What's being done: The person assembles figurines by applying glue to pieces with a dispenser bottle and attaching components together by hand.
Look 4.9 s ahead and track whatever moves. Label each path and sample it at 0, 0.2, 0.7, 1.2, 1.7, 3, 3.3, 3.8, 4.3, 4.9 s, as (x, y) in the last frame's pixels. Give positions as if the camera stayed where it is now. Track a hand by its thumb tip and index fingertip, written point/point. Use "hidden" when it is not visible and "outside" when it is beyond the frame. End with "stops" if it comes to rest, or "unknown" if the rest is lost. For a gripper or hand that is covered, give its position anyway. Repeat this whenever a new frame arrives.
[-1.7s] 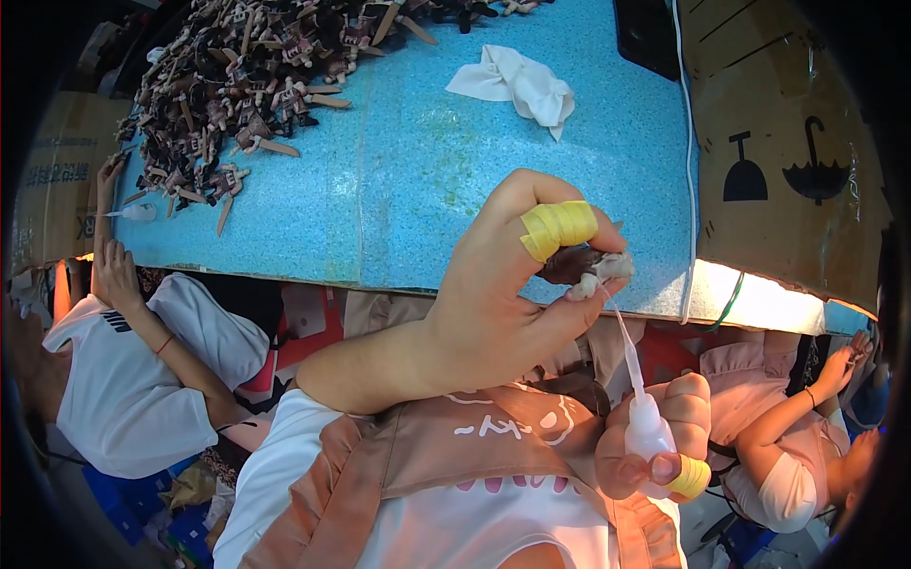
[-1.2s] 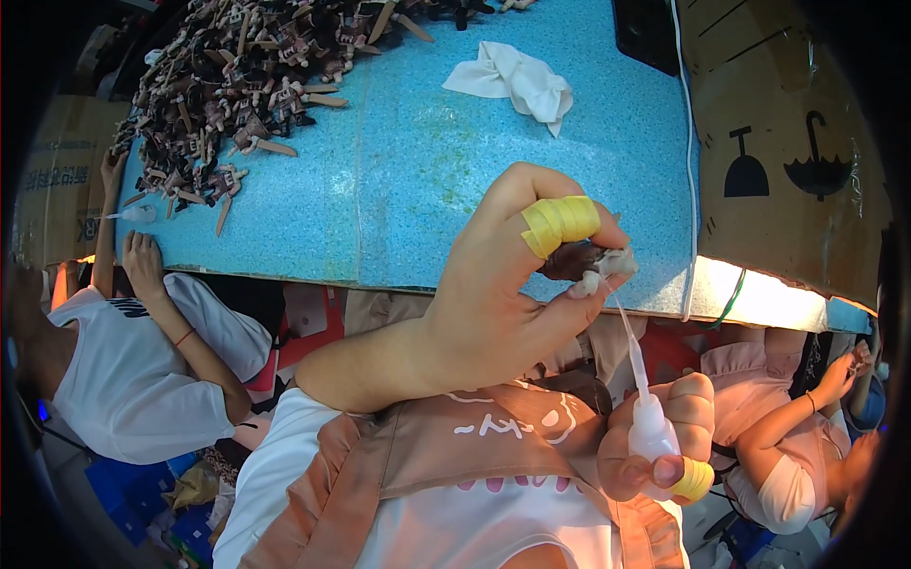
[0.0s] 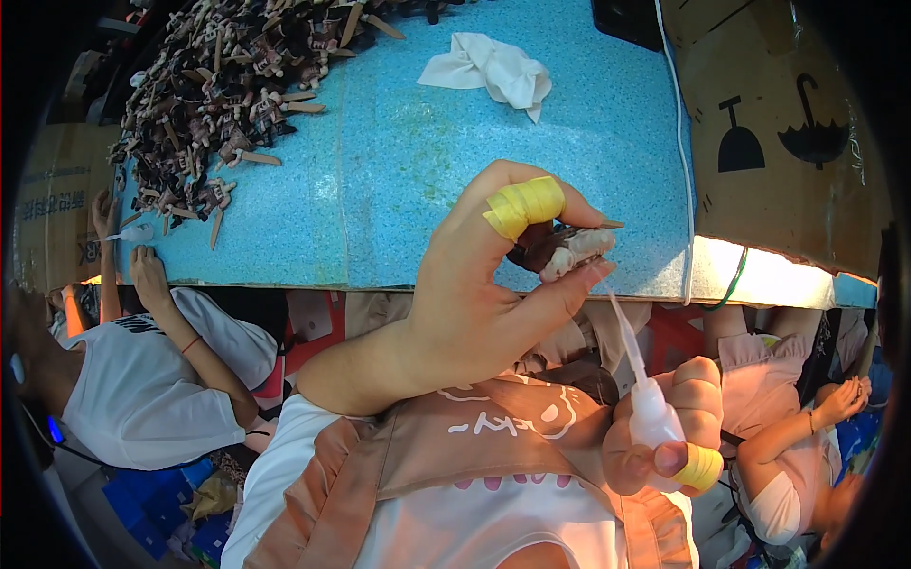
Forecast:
translucent glue bottle with long nozzle: (653, 422) (652, 421) (636, 215) (618, 166) stops
brown figurine with sword: (564, 249) (567, 257) (505, 207) (478, 185) (490, 189) (596, 285) (625, 310) (615, 295) stops
small beige figurine head piece: hidden hidden hidden hidden hidden hidden (681, 315) (653, 297) (646, 303) (638, 276)
left hand: (578, 274)/(586, 215) (575, 281)/(584, 226) (524, 238)/(512, 174) (488, 200)/(481, 155) (501, 205)/(497, 155) (588, 313)/(609, 260) (612, 332)/(638, 285) (603, 321)/(627, 272) (603, 318)/(628, 268) (594, 314)/(627, 279)
right hand: (626, 420)/(654, 450) (621, 416)/(649, 444) (617, 229)/(641, 195) (662, 279)/(702, 270) (747, 293)/(764, 286) (775, 301)/(780, 269) (675, 324)/(703, 301) (638, 320)/(674, 297) (621, 318)/(657, 307) (622, 313)/(640, 293)

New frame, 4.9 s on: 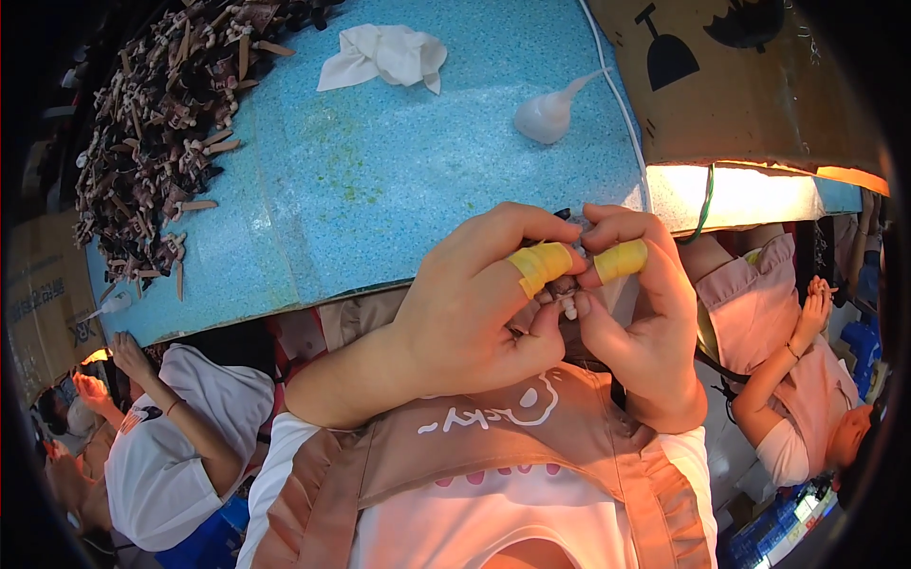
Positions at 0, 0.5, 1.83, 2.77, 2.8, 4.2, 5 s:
translucent glue bottle with long nozzle: (544, 118) (544, 118) (544, 118) (580, 175) (587, 181) (615, 438) (628, 434)
brown figurine with sword: (562, 282) (566, 265) (401, 89) hidden hidden hidden hidden
brown figurine with sword: outside outside outside outside outside (523, 226) (519, 228)
small beige figurine head piece: (585, 254) (575, 231) (388, 60) hidden hidden hidden hidden
left hand: (542, 302)/(571, 260) (555, 329)/(553, 211) (409, 108)/(420, 49) outside outside (535, 266)/(507, 206) (539, 266)/(505, 208)
right hand: (580, 292)/(593, 270) (555, 316)/(596, 220) (557, 331)/(604, 226) (544, 214)/(568, 188) (552, 216)/(579, 197) (607, 456)/(634, 443) (608, 441)/(638, 446)

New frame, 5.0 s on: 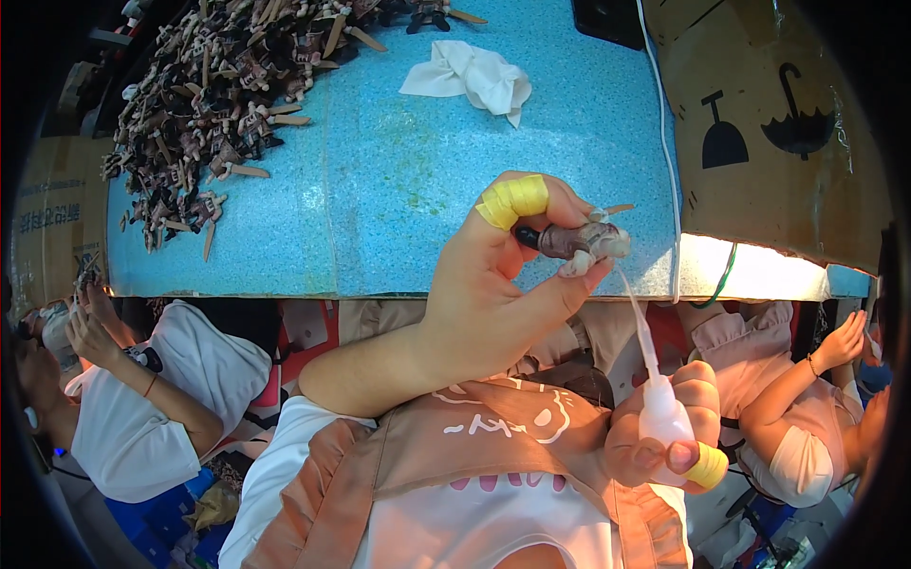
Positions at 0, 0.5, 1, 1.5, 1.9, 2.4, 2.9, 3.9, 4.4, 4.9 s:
translucent glue bottle with long nozzle: (663, 420) (672, 409) (665, 410) (621, 206) (616, 190) stops
brown figurine with sword: (576, 242) (574, 242) (579, 245) (497, 206) (465, 185) (516, 253) (602, 314) (596, 310) (574, 306) (592, 285)
small beige figurine head piece: hidden hidden hidden hidden hidden hidden (662, 325) (624, 326) (615, 290) (605, 256)
left hand: (588, 277)/(575, 219) (583, 276)/(578, 220) (591, 277)/(582, 212) (507, 237)/(486, 168) (468, 209)/(441, 143) (521, 281)/(511, 210) (600, 343)/(609, 290) (578, 349)/(601, 291) (569, 328)/(598, 275) (595, 330)/(600, 235)
right hand: (634, 439)/(664, 441) (654, 437)/(677, 430) (641, 438)/(668, 428) (598, 221)/(626, 192) (753, 222)/(779, 223) (794, 184)/(807, 176) (635, 344)/(682, 326) (599, 339)/(619, 346) (593, 326)/(607, 297) (578, 336)/(627, 250)

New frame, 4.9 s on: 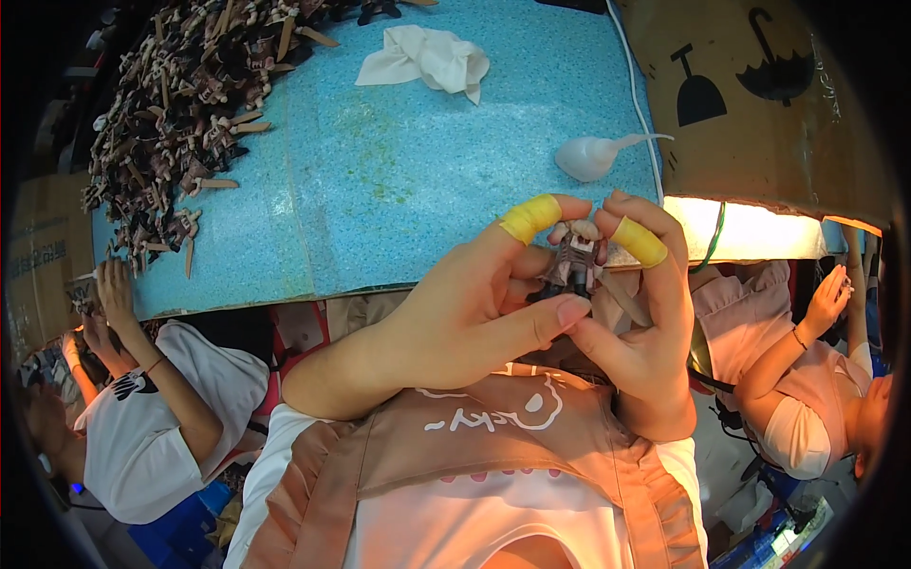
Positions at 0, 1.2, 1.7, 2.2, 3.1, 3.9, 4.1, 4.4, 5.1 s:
translucent glue bottle with long nozzle: (587, 158) (587, 158) (587, 158) (587, 158) (629, 190) (650, 419) (648, 416) (644, 415) (663, 410)
brown figurine with sword: (572, 260) (580, 272) (532, 229) hidden hidden hidden hidden hidden hidden
brown figurine with sword: hidden hidden hidden hidden (399, 23) (550, 216) stops
small beige figurine head piece: (582, 229) (590, 235) (531, 202) hidden hidden hidden hidden hidden hidden
left hand: (577, 309)/(576, 207) (576, 311)/(567, 193) (526, 242)/(514, 181) outside (412, 37)/outside (566, 251)/(569, 185) stops
right hand: (562, 315)/(605, 220) (559, 354)/(614, 215) (570, 327)/(631, 219) (545, 225)/(568, 160) (623, 212)/(646, 163) (638, 451)/(666, 438) (635, 456)/(656, 439) (634, 452)/(651, 437) (648, 452)/(662, 434)

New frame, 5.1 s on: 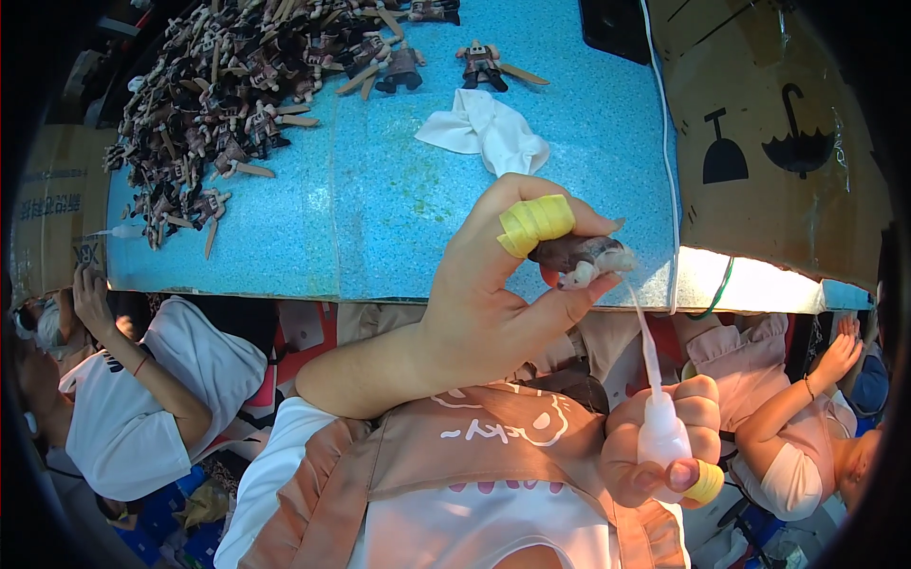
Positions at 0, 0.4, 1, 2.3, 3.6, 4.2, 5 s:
translucent glue bottle with long nozzle: (663, 437) (664, 426) (656, 427) (637, 199) stops
brown figurine with sword: (581, 257) (581, 262) (574, 257) (519, 235) (607, 295) (601, 303) (581, 316)
small beige figurine head piece: hidden hidden hidden hidden (640, 297) (623, 305) hidden
left hand: (589, 288)/(597, 233) (591, 291)/(598, 236) (591, 292)/(592, 225) (528, 255)/(513, 191) (591, 316)/(620, 271) (592, 335)/(623, 278) (574, 334)/(613, 297)
right hand: (645, 475)/(659, 459) (650, 467)/(670, 448) (641, 461)/(661, 446) (743, 163)/(750, 163) (622, 322)/(657, 303) (610, 331)/(632, 312) (595, 328)/(614, 300)

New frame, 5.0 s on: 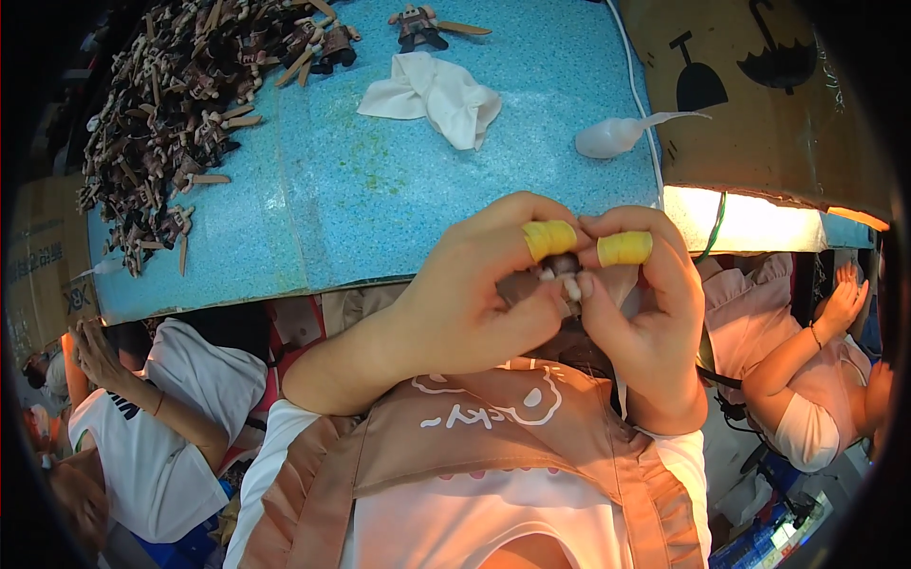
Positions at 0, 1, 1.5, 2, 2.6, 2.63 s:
brown figurine with sword: (562, 273) (593, 277) (592, 285) stops
left hand: (556, 294)/(596, 248) (589, 313)/(580, 192) (581, 365)/(584, 221) unknown
right hand: (582, 285)/(598, 251) (563, 355)/(612, 208) (583, 357)/(614, 228) (586, 360)/(614, 229) (577, 355)/(606, 236) (575, 355)/(606, 236)

